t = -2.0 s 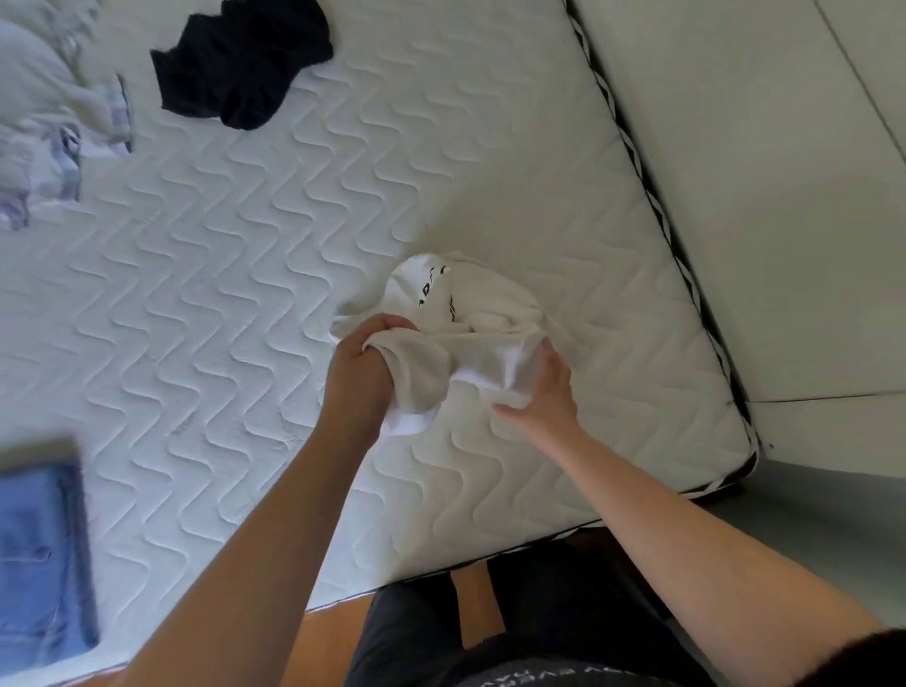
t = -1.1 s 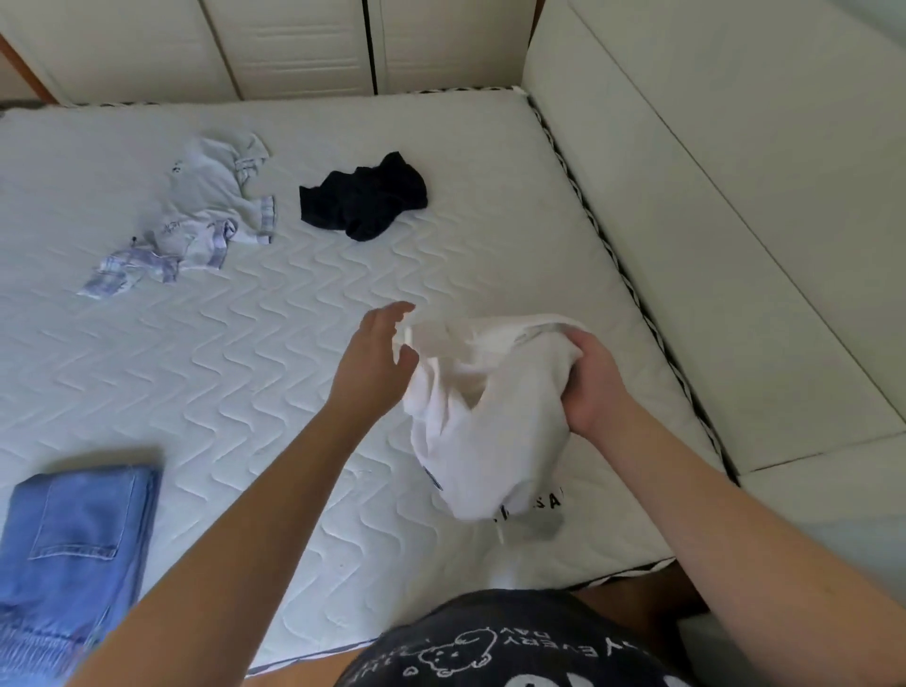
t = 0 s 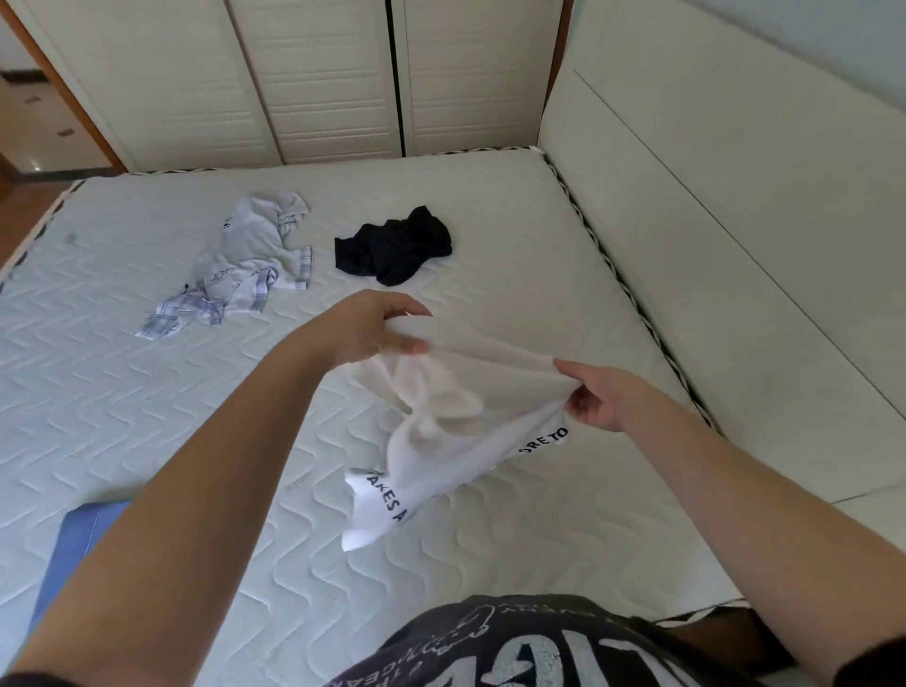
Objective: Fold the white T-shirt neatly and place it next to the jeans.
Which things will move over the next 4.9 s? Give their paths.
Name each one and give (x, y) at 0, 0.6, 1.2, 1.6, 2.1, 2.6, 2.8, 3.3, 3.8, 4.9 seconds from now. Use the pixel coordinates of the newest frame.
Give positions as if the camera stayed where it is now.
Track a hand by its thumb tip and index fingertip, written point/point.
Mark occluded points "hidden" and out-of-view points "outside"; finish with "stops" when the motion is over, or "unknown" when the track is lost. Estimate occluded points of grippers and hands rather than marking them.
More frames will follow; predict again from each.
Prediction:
white T-shirt with black lettering: (460, 414) (459, 473) (479, 486) (481, 494) (487, 484) (484, 471) (486, 464) (488, 473) (495, 476) (474, 500)
left hand: (428, 348)/(431, 318) (462, 429)/(477, 423) (395, 545)/(384, 548) (413, 558)/(406, 556) (426, 503)/(420, 488) (434, 489)/(442, 463) (434, 479)/(441, 452) (423, 495)/(426, 474) (381, 549)/(385, 543) (390, 511)/(390, 506)
right hand: (548, 366)/(561, 374) (488, 456)/(448, 447) (578, 510)/(573, 505) (587, 536)/(550, 526) (547, 554)/(546, 523) (518, 501)/(505, 501) (513, 494)/(489, 483) (516, 479)/(529, 478) (576, 440)/(569, 439) (543, 508)/(531, 493)

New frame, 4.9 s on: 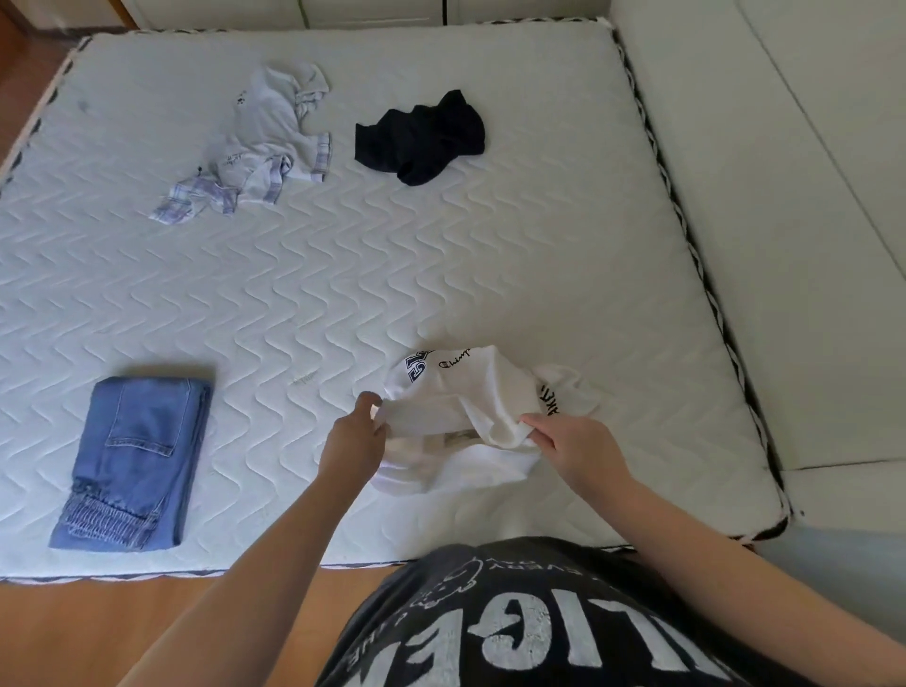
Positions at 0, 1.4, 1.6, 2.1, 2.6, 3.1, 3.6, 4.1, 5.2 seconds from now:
white T-shirt with black lettering: (464, 418) (449, 423) (449, 417) (394, 336) (405, 285) (415, 381) (436, 414) (441, 421) outside
left hand: (380, 418)/(381, 414) (452, 373)/(446, 342) (437, 359)/(440, 352) (312, 180)/(317, 176) (232, 210)/(210, 211) (238, 397)/(252, 390) (269, 459)/(274, 456) (298, 467)/(298, 473) outside
right hand: (534, 433)/(524, 418) (469, 360)/(468, 363) (475, 340)/(479, 346) (556, 194)/(573, 190) (636, 228)/(661, 208) (641, 435)/(633, 431) (615, 464)/(608, 465) (593, 457)/(591, 468) outside

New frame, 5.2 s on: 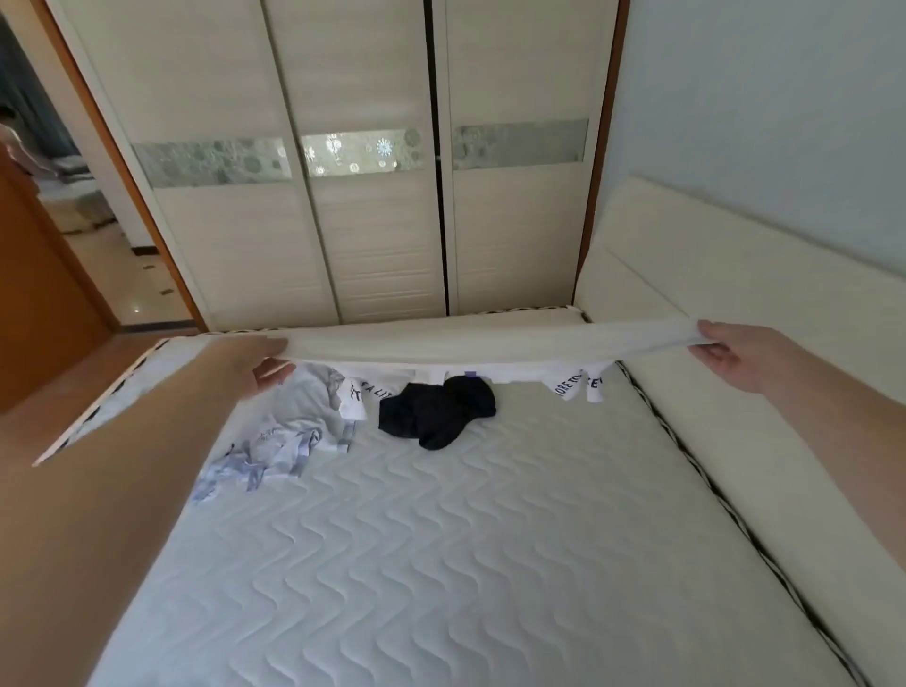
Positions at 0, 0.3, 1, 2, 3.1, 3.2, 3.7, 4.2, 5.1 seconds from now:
white T-shirt with black lettering: (481, 351) (491, 518) (508, 670) outside outside outside (475, 670) stops
left hand: (290, 347)/(279, 342) (325, 590)/(325, 583) outside outside (417, 683)/(408, 646) (417, 683)/(409, 647) (376, 609)/(370, 594) (331, 612)/(324, 618) (292, 642)/(287, 635)
right hand: (696, 328)/(700, 326) (681, 542)/(681, 538) outside outside (422, 596)/(423, 569) (423, 589)/(428, 561) (425, 595)/(431, 563) (425, 595)/(431, 562) (426, 598)/(424, 569)

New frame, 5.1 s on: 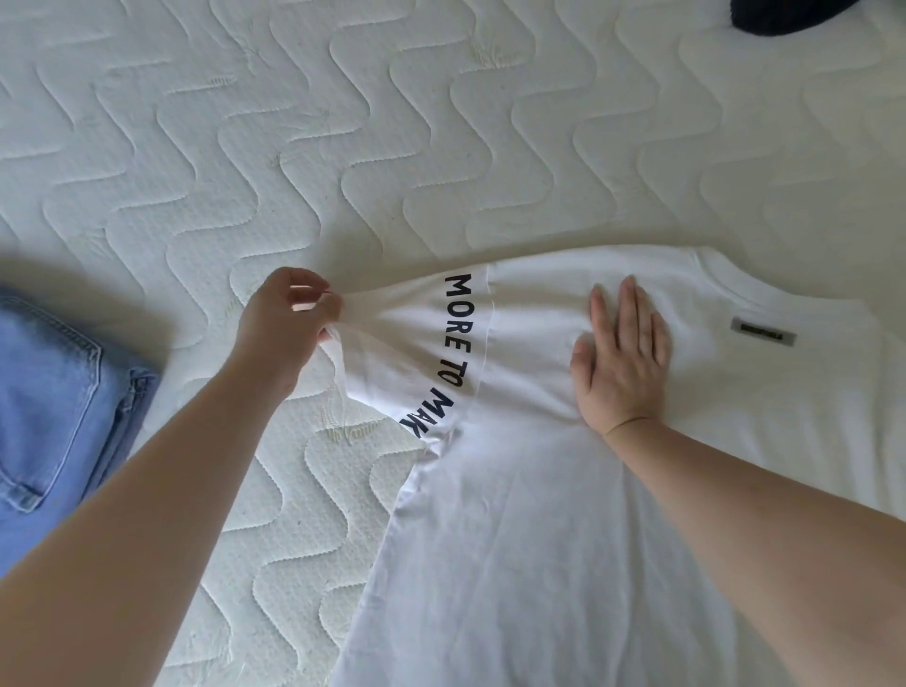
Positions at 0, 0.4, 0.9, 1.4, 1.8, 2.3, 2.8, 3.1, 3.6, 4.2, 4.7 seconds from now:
white T-shirt with black lettering: (651, 538) (645, 532) (627, 541) (572, 572) (598, 534) (590, 548) (584, 538) (598, 526) (611, 515) (625, 518) (612, 538)
left hand: (337, 303)/(328, 290) (400, 352)/(378, 362) (375, 412)/(376, 422) (381, 442)/(390, 425) (408, 460)/(408, 433) (365, 453)/(357, 467) (365, 449)/(362, 468) (347, 379)/(319, 357) (350, 275)/(337, 279) (357, 299)/(348, 283) (470, 414)/(471, 369)
right hand: (589, 340)/(604, 290) (587, 340)/(604, 291) (571, 335)/(590, 281) (320, 328)/(356, 326) (396, 305)/(375, 300) (418, 275)/(371, 242) (357, 332)/(296, 316) (492, 304)/(496, 254) (476, 308)/(512, 248) (457, 352)/(512, 252) (544, 303)/(553, 257)

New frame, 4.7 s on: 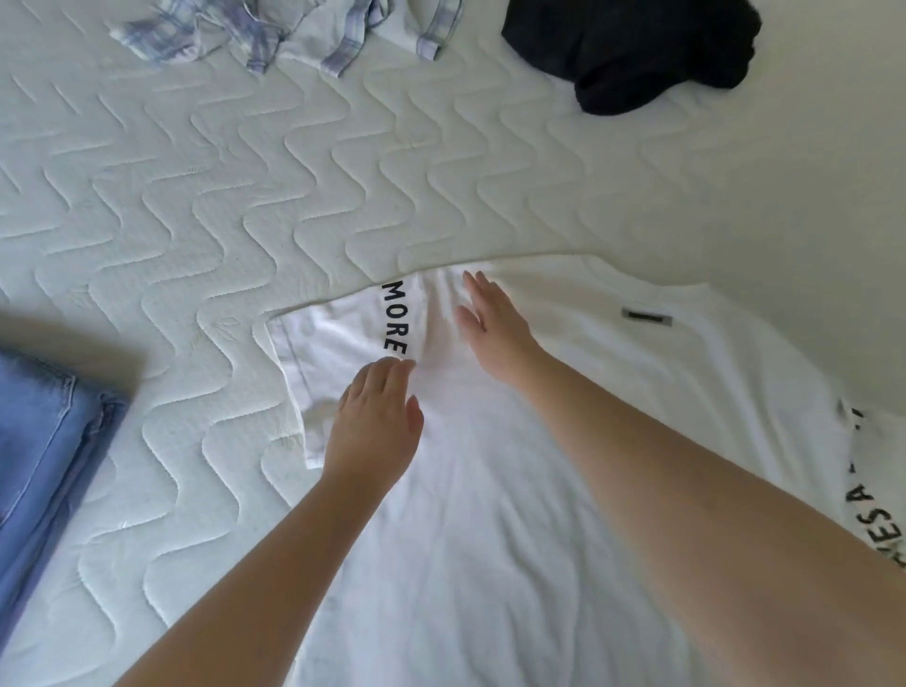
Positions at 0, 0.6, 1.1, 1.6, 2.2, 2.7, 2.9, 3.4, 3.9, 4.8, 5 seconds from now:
white T-shirt with black lettering: (559, 517) (559, 517) (595, 548) (602, 541) (608, 543) (601, 550) (601, 550) (595, 546) (582, 537) (575, 536) (576, 531)
left hand: (408, 402)/(406, 365) (744, 501)/(755, 449) (861, 471)/(863, 429) (818, 406)/(802, 369) (865, 410)/(848, 383) (871, 406)/(856, 391) outside/(883, 413) outside outside (819, 357)/(807, 343) (808, 345)/(799, 348)
right hand: (461, 306)/(466, 273) (852, 474)/(867, 433) outside outside outside outside outside outside (893, 594)/(894, 606) outside outside

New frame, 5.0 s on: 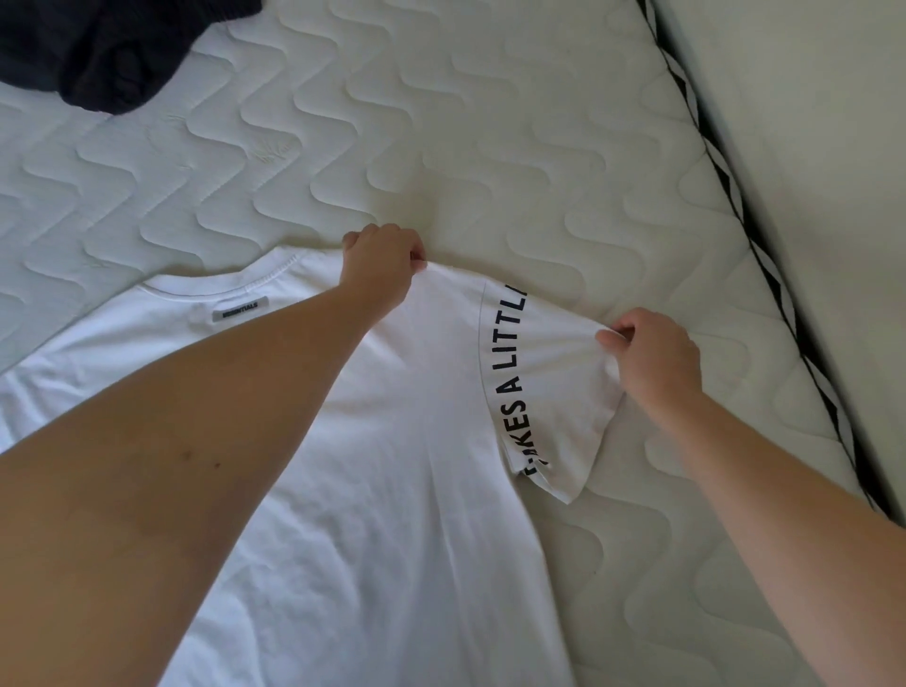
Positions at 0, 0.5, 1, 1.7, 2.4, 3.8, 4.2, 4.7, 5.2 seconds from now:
white T-shirt with black lettering: (283, 545) (288, 548) (277, 559) (194, 573) (196, 572) (204, 596) (207, 618) (216, 599) (211, 636)
left hand: (418, 252)/(419, 256) (507, 263)/(504, 251) (385, 292)/(400, 297) (330, 232)/(369, 269) (332, 308)/(330, 285) (372, 579)/(380, 568) (420, 645)/(385, 609) outside outside
right hand: (604, 328)/(615, 331) (599, 356)/(620, 368) (492, 368)/(512, 392) (230, 400)/(251, 402) (390, 491)/(407, 447) outside outside outside outside

